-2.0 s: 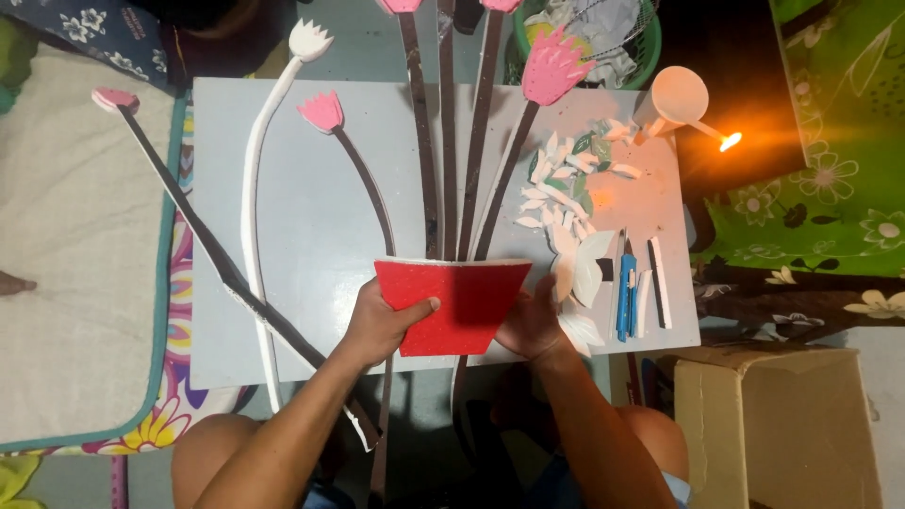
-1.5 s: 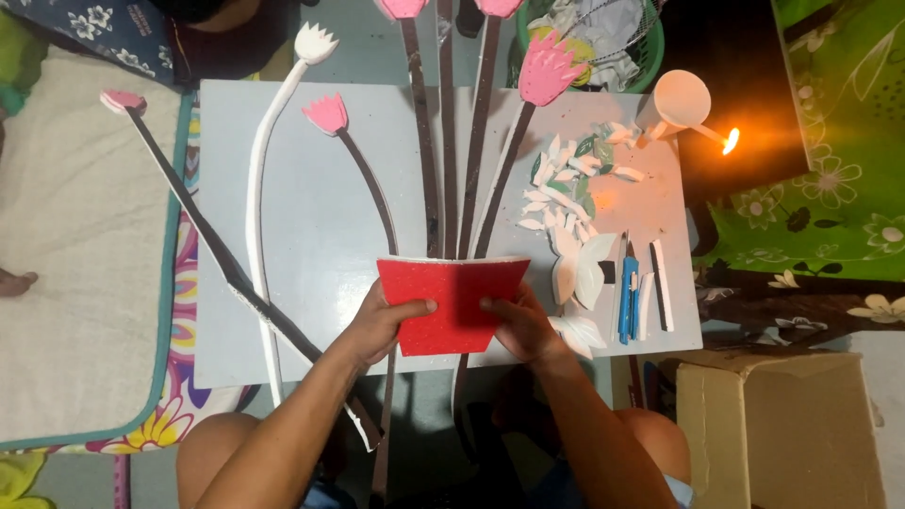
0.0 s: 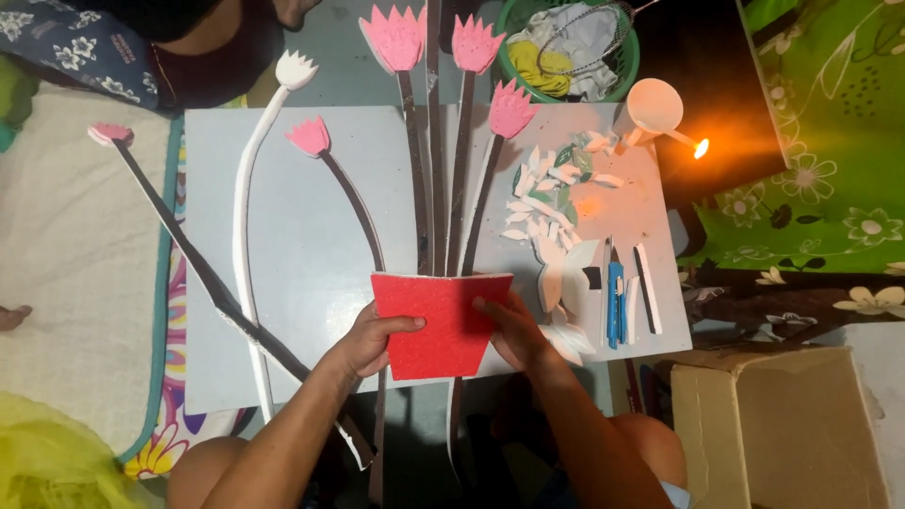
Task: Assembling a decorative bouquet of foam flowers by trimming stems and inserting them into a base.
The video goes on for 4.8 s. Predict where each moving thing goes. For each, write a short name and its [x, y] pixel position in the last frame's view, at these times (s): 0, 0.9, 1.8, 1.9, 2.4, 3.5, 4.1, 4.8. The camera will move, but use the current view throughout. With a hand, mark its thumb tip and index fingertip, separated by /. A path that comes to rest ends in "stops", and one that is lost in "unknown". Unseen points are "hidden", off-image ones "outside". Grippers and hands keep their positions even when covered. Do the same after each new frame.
right hand: [483, 304]/[471, 286] [481, 304]/[470, 285] [482, 303]/[472, 286] [483, 302]/[474, 286] [486, 300]/[475, 285] [503, 284]/[484, 294] [511, 278]/[480, 283] [649, 249]/[617, 243]

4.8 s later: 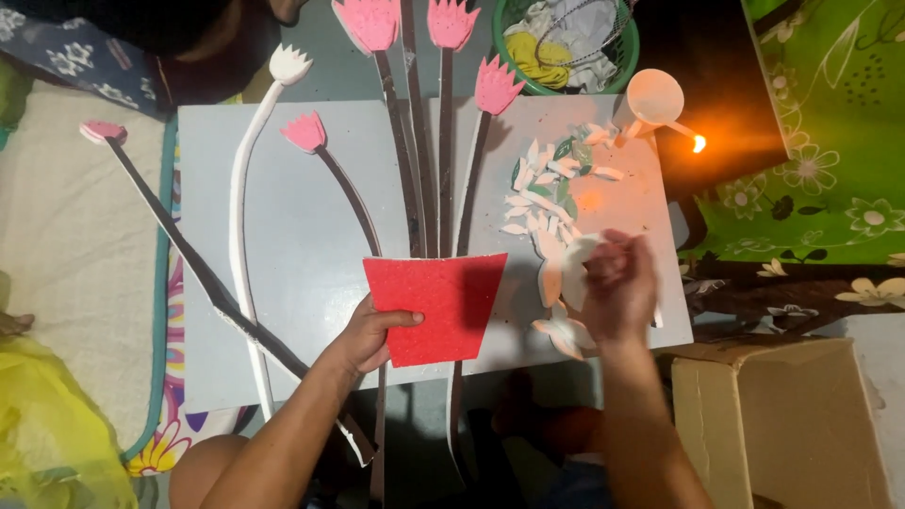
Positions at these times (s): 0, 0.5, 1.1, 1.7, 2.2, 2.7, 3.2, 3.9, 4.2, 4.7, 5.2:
right hand: [647, 238]/[615, 231] [751, 256]/[735, 249] [492, 315]/[484, 297] [473, 319]/[473, 303] [477, 316]/[475, 298] [485, 296]/[478, 289] [664, 269]/[666, 268] [610, 286]/[622, 285] [607, 287]/[616, 285] [604, 286]/[609, 279] [605, 286]/[613, 286]

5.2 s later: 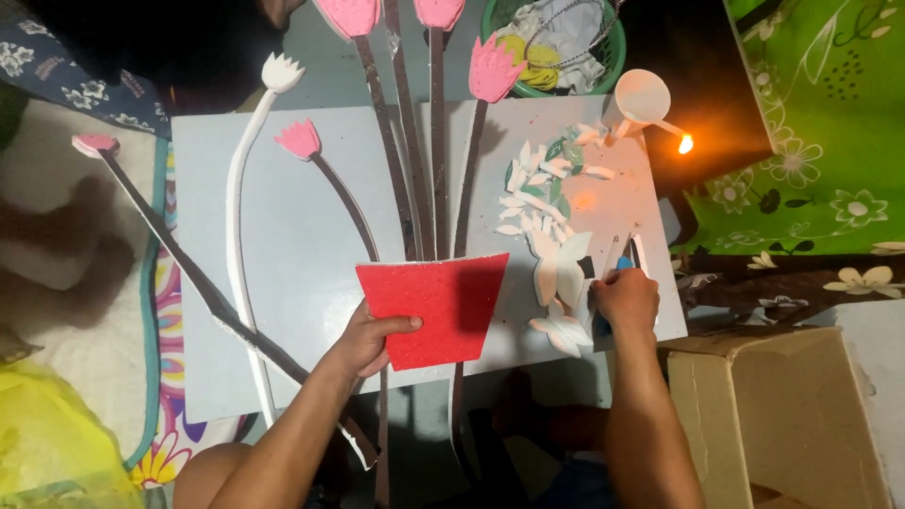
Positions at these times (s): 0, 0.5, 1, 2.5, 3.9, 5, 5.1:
red foam pot with pink flowers: [434, 311] [438, 313] [443, 317] [445, 319] [452, 329] stops
thin glue stick: [607, 267] [617, 253] [708, 191] [701, 194] [499, 236] [489, 244] [488, 245]
left hand: [413, 331]/[410, 286] [418, 331]/[415, 287] [422, 331]/[425, 299] [422, 332]/[426, 300] [428, 347]/[428, 298] stops
right hand: [600, 287]/[607, 286] [634, 262]/[642, 266] [701, 210]/[707, 206] [707, 204]/[702, 205] [520, 248]/[511, 254] [502, 251]/[503, 255] [498, 248]/[501, 252]

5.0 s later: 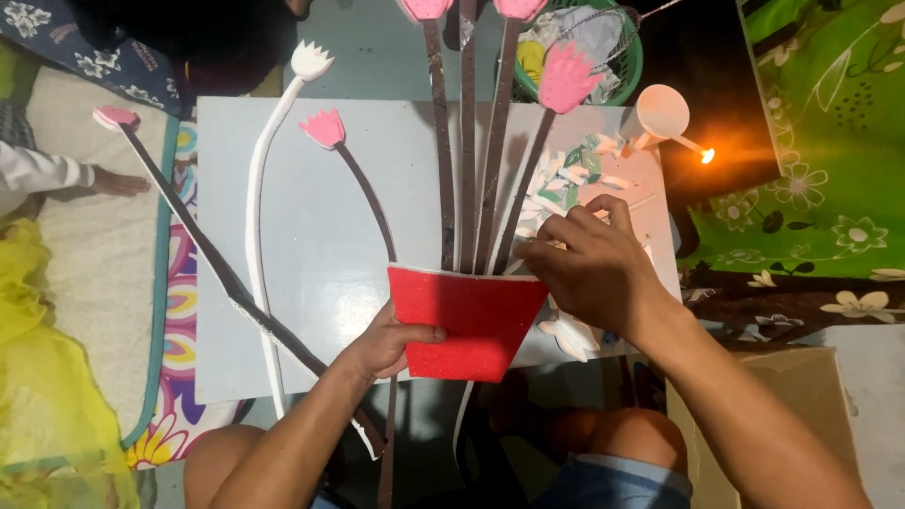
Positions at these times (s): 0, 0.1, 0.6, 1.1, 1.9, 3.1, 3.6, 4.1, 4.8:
thin glue stick: [577, 235] [577, 235] [583, 230] [585, 233] [544, 292] [549, 294] [550, 305] [551, 305] [545, 297]
right hand: [527, 250]/[528, 255] [524, 247]/[526, 251] [523, 243]/[532, 241] [578, 240]/[567, 223] [510, 303]/[501, 271] [498, 307]/[498, 284] stops

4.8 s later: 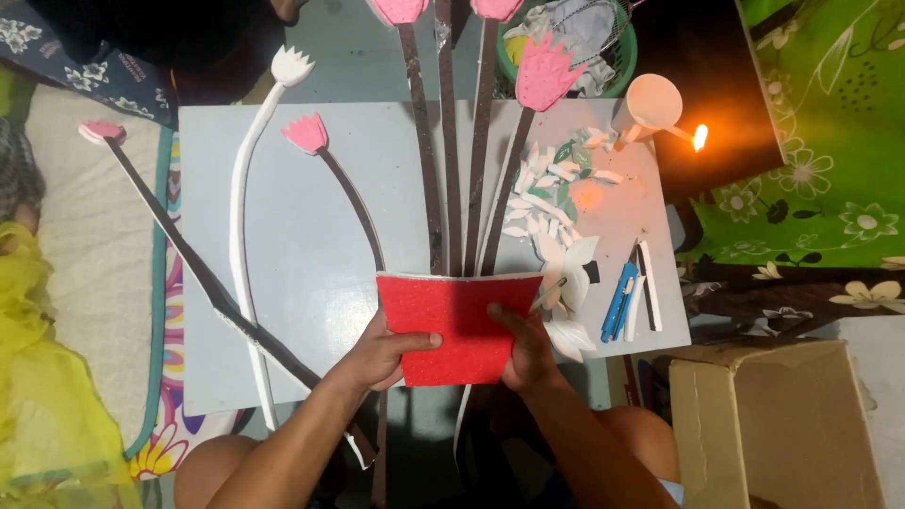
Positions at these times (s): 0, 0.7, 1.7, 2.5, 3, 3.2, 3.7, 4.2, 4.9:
red foam pot with pink flowers: [457, 329] [454, 322] [448, 311] [449, 300] [450, 302] [449, 303] [442, 301] [431, 278] [409, 239]
thin glue stick: [540, 301] [529, 295] [522, 289] [523, 288] [525, 285] [520, 290] [521, 290] [506, 304] [433, 305]
left hand: [434, 346]/[434, 293] [429, 335]/[432, 286] [421, 320]/[424, 280] [427, 312]/[429, 278] [427, 313]/[427, 277] [422, 318]/[423, 277] [412, 321]/[416, 273] [405, 275]/[393, 239] [286, 258]/[395, 235]
right hand: [494, 313]/[495, 289] [494, 299]/[491, 291] [483, 294]/[482, 281] [483, 286]/[485, 271] [487, 289]/[485, 276] [485, 293]/[484, 277] [485, 291]/[482, 276] [457, 309]/[461, 289] [424, 277]/[425, 251]

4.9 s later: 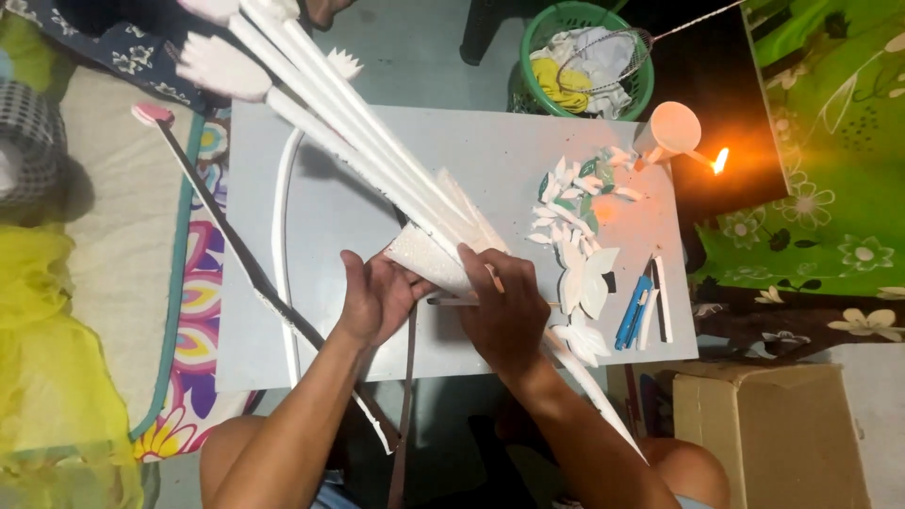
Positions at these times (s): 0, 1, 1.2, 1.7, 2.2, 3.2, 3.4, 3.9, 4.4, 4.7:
red foam pot with pink flowers: [445, 238] [440, 233] [425, 226] [420, 224] [434, 223] [426, 229] [423, 227] [421, 227] [413, 230] [413, 233]
thin glue stick: [465, 301] [477, 356] [518, 348] [637, 314] [629, 306] [468, 347] [462, 344] [458, 340] [450, 325] [449, 335]
blue utility knife: [635, 308] [635, 308] [635, 308] [629, 305] [627, 295] [466, 297] [458, 295] [455, 292] [447, 283] [447, 292]
left hand: [332, 249]/[430, 234] [410, 248]/[402, 252] [405, 241]/[392, 249] [405, 235]/[395, 246] [411, 249]/[412, 259] [406, 254]/[420, 277] [403, 251]/[404, 288] [403, 253]/[420, 265] [401, 258]/[402, 269] [406, 253]/[404, 267]
right hand: [455, 275]/[463, 249] [470, 326]/[469, 312] [502, 334]/[509, 315] [622, 315]/[636, 319] [613, 319]/[636, 312] [461, 343]/[478, 292] [455, 342]/[472, 291] [452, 337]/[471, 291] [442, 321]/[454, 277] [444, 330]/[453, 283]

